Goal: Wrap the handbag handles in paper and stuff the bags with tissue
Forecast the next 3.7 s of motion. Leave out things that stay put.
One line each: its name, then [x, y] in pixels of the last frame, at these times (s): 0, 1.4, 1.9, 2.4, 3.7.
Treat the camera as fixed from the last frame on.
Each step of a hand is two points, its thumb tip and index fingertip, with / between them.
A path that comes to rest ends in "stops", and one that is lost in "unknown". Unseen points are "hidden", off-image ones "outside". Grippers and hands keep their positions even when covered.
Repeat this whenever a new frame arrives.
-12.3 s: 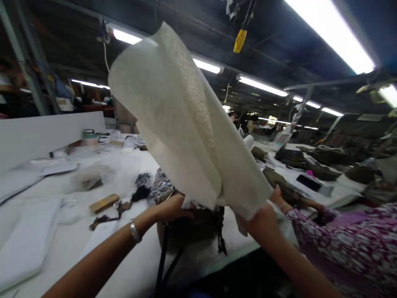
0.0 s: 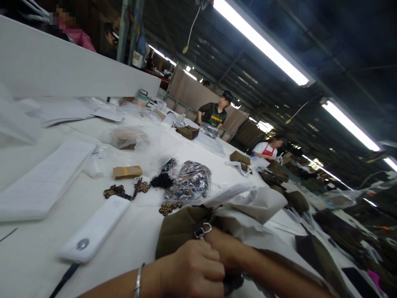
large sheet of grey-white tissue paper: hidden hidden hidden [246, 227] [270, 240]
olive handbag with wrapped handles: [198, 244] [181, 230] [180, 238] [202, 258] [236, 254]
left hand: outside [193, 225]/[196, 209] [194, 230]/[203, 216] [186, 204]/[186, 196] [247, 218]/[262, 206]

